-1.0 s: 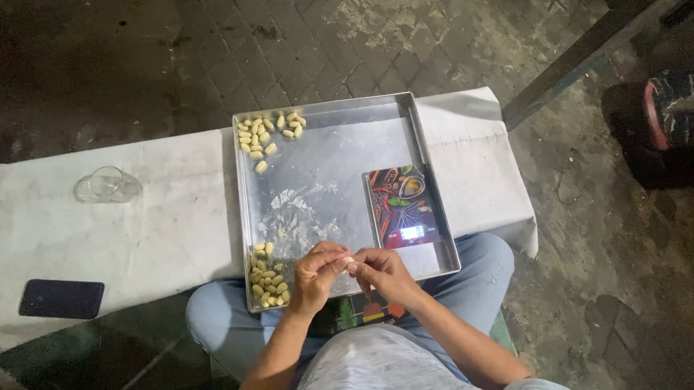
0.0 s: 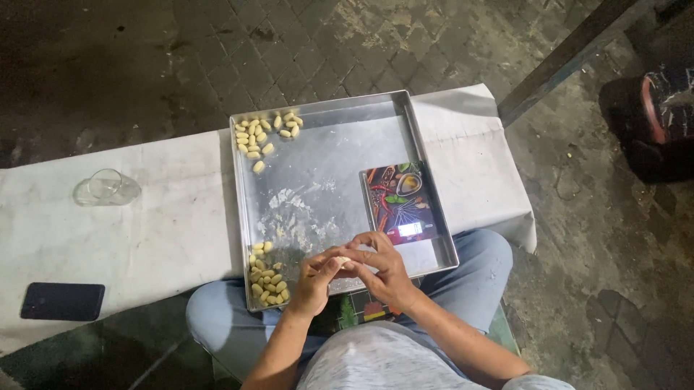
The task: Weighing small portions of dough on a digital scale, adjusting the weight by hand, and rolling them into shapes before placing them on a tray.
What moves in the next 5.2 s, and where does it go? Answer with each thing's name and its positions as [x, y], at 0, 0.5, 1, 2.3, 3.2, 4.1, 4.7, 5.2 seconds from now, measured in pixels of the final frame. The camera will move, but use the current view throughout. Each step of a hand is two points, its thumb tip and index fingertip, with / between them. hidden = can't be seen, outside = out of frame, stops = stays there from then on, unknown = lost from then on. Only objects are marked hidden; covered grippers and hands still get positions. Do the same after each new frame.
small pale dough piece: [343, 262] [342, 261] [360, 281] hidden hidden hidden hidden hidden
left hand: [340, 253]/[352, 248] [341, 258]/[350, 260] [356, 283]/[356, 292] [354, 272]/[364, 274] [350, 274]/[370, 275] [357, 273]/[362, 272] [352, 272]/[364, 269] [357, 270]/[364, 270]
right hand: [349, 262]/[339, 251] [345, 267]/[336, 252] [351, 290]/[343, 279] [343, 285]/[345, 266] [354, 281]/[345, 274] [349, 283]/[345, 267] stops

